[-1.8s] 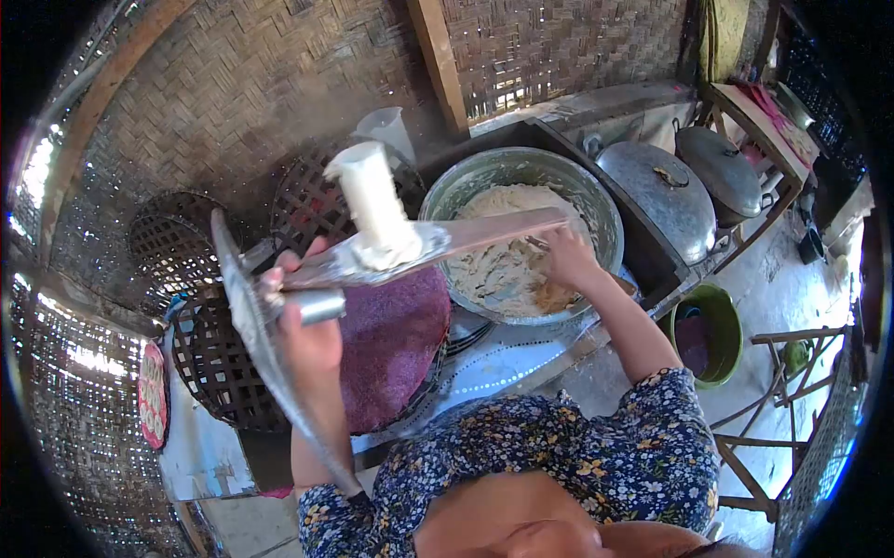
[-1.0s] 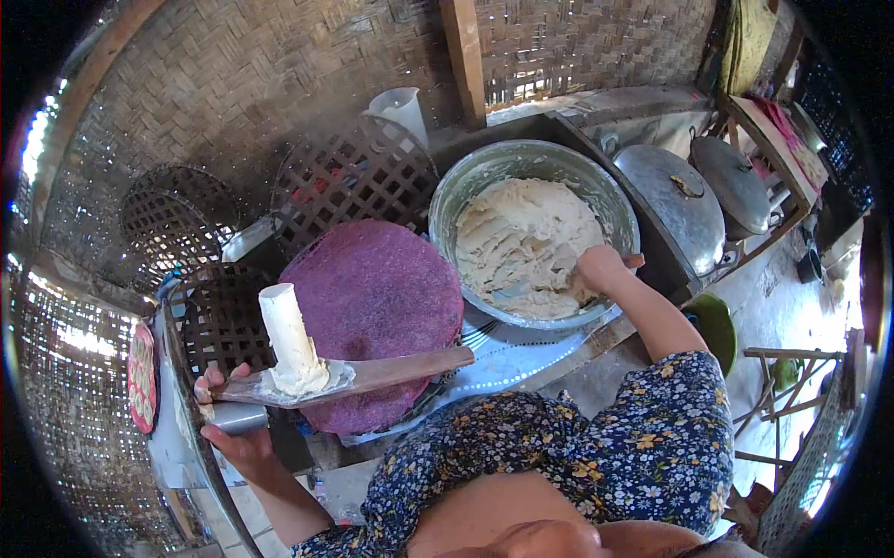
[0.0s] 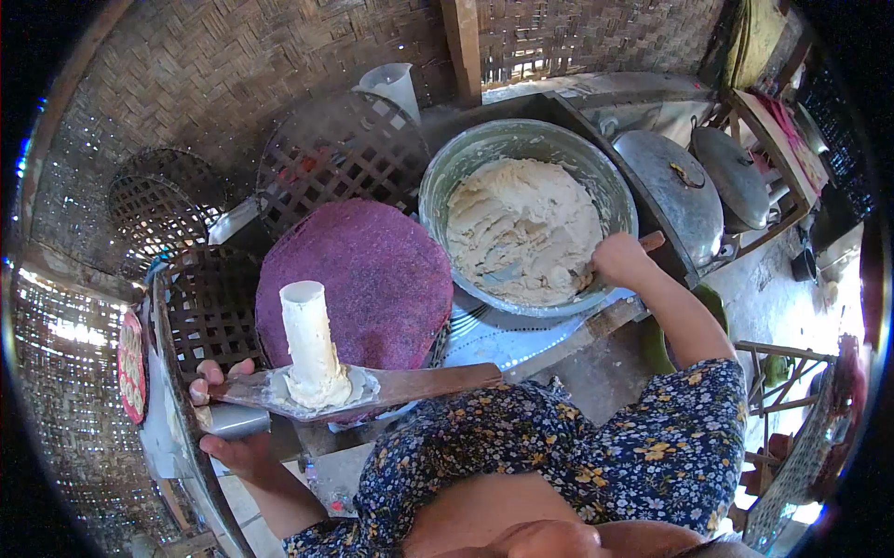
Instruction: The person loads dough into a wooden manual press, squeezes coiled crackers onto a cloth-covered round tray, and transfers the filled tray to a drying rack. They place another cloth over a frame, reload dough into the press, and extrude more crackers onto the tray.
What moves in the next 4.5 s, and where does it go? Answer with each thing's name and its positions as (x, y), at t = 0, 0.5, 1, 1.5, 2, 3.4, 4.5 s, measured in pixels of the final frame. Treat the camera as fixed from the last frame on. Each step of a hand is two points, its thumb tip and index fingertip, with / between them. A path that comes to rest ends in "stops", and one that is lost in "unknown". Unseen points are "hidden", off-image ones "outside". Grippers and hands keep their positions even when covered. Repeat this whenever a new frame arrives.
wooden press half with metal cylinder: (193, 418) (219, 395) (458, 303) (442, 286) (432, 279) (418, 232) (262, 379)
wooden press half with white plunger: (332, 386) (370, 374) (510, 318) (487, 338) (479, 306) (482, 290) (403, 309)
wooden-handled dough spatula: (612, 261) (616, 274) (584, 248) (590, 269) (603, 220) (526, 268) (556, 382)
left hand: (205, 458)/(203, 382) (248, 409)/(243, 351) (480, 310)/(465, 254) (464, 283)/(443, 244) (450, 274)/(439, 234) (421, 229)/(422, 214) (306, 417)/(288, 303)
right hand: (610, 269)/(611, 264) (601, 284)/(604, 274) (642, 270)/(621, 231) (510, 325)/(504, 314) (616, 257)/(635, 255) (524, 281)/(539, 274) (450, 326)/(391, 281)

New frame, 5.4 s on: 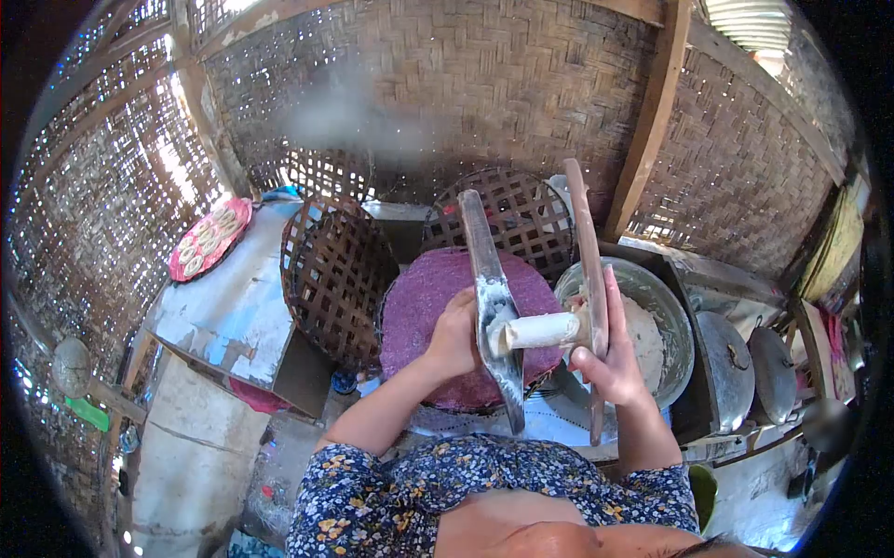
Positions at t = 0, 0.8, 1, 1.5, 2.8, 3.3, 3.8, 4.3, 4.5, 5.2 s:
wooden press half with metal cylinder: (496, 318) (450, 301) (440, 308) (446, 340) (387, 339) (449, 344) (451, 323) (492, 284) (464, 291) (334, 392)
wooden press half with white plunger: (587, 318) (480, 288) (483, 295) (478, 311) (420, 332) (488, 339) (487, 324) (527, 285) (495, 279) (305, 401)
left hand: (506, 338)/(501, 299) (463, 323)/(449, 299) (436, 324)/(435, 259) (367, 245)/(392, 232) (276, 260)/(306, 270) (426, 273)/(476, 296) (463, 327)/(479, 338) (428, 377)/(435, 346) (420, 356)/(416, 309) (318, 357)/(321, 345)
right hand: (571, 357)/(610, 274) (484, 373)/(492, 302) (530, 389)/(491, 372) (547, 344)/(516, 371) (534, 408)/(518, 370) (561, 408)/(548, 373) (554, 389)/(544, 358) (569, 359)/(558, 349) (540, 359)/(530, 346) (466, 349)/(466, 341)

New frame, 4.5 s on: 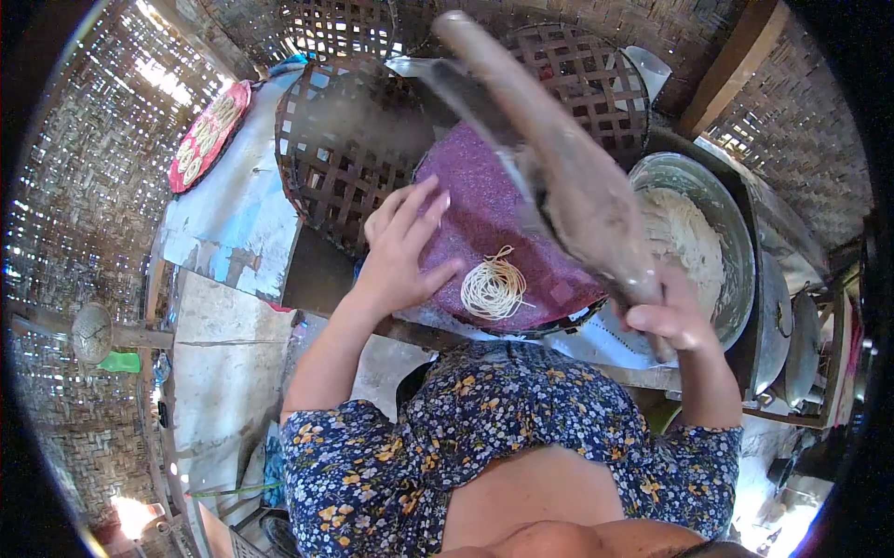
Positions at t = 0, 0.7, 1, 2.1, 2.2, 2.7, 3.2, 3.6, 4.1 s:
wooden press half with metal cylinder: (528, 188) (347, 320) (356, 319) (361, 320) (359, 320) (389, 288) (428, 248) (430, 231) (386, 221)
wooden press half with white plunger: (576, 179) (311, 337) (313, 336) (317, 331) (316, 330) (363, 271) (462, 214) (441, 193) (418, 198)
left hand: (458, 269)/(455, 206) (322, 278)/(327, 258) (325, 285)/(332, 260) (326, 277)/(337, 253) (324, 272)/(339, 260) (400, 270)/(383, 238) (284, 124)/(346, 83) (280, 142)/(316, 99) (228, 153)/(261, 95)
right hand: (629, 321)/(608, 280) (517, 252)/(518, 241) (519, 257)/(520, 251) (537, 318)/(537, 308) (547, 317)/(549, 307) (673, 277)/(678, 252) (552, 227)/(517, 282) (520, 211)/(526, 257) (531, 240)/(549, 252)

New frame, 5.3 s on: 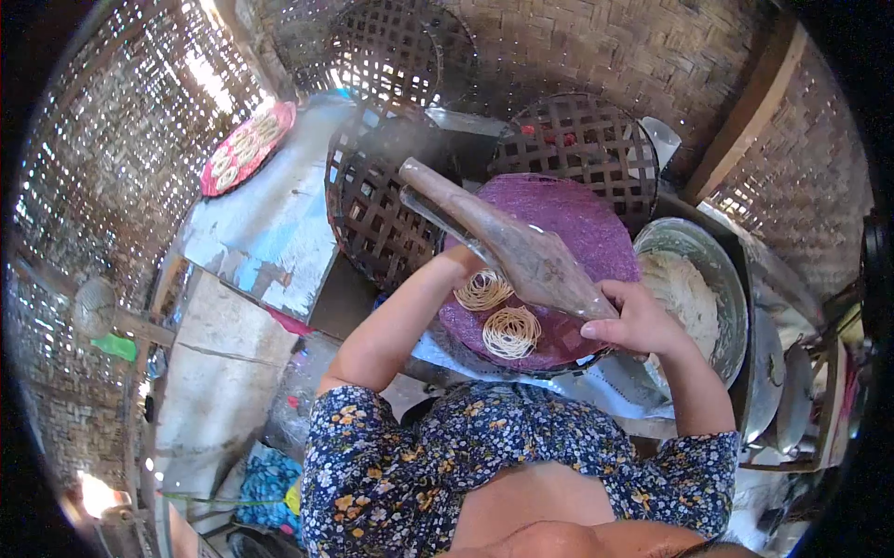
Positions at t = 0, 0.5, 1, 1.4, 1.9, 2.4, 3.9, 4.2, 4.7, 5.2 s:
wooden press half with metal cylinder: (482, 254) (522, 211) (568, 213) (656, 268) (667, 317) (673, 323) (657, 295) (612, 280) (666, 317) (657, 302)
wooden press half with white plunger: (528, 254) (559, 222) (603, 221) (701, 283) (764, 402) (789, 367) (686, 345) (652, 343) (673, 354) (661, 348)
wooden-handled dough spatula: (679, 368) (679, 368) (679, 368) (679, 368) (679, 368) (679, 368) (666, 374) (685, 375) (752, 337) (777, 329)
left hand: (507, 223)/(521, 232) (498, 244)/(497, 244) (505, 262)/(511, 200) (632, 275)/(630, 261) (647, 331)/(651, 316) (665, 344)/(671, 322) (670, 337)/(661, 277) (624, 317)/(643, 279) (679, 331)/(682, 289) (671, 316)/(671, 281)
right hand: (585, 333)/(590, 309) (598, 305)/(603, 290) (625, 309)/(619, 302) (702, 263)/(710, 240) (779, 373)/(802, 338) (819, 353)/(830, 351) (664, 371)/(672, 377) (691, 371)/(690, 377) (766, 355)/(759, 333) (739, 335)/(741, 324)

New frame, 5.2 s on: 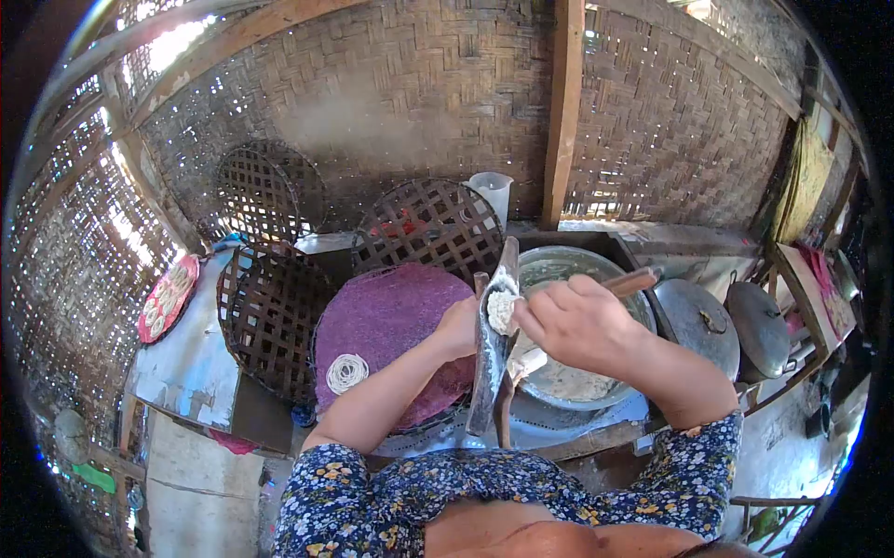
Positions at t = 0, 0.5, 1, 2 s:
wooden press half with metal cylinder: (492, 332) (494, 322) (494, 313) (491, 292)
wooden-handled dough spatula: (601, 292) (594, 274) (577, 284) (573, 289)
left hand: (509, 338)/(502, 309) (509, 325)/(503, 297) (500, 317)/(492, 304) (490, 277)/(501, 278)
right hand: (547, 322)/(541, 311) (610, 282)/(613, 270) (593, 289)/(601, 275) (581, 310)/(591, 305)

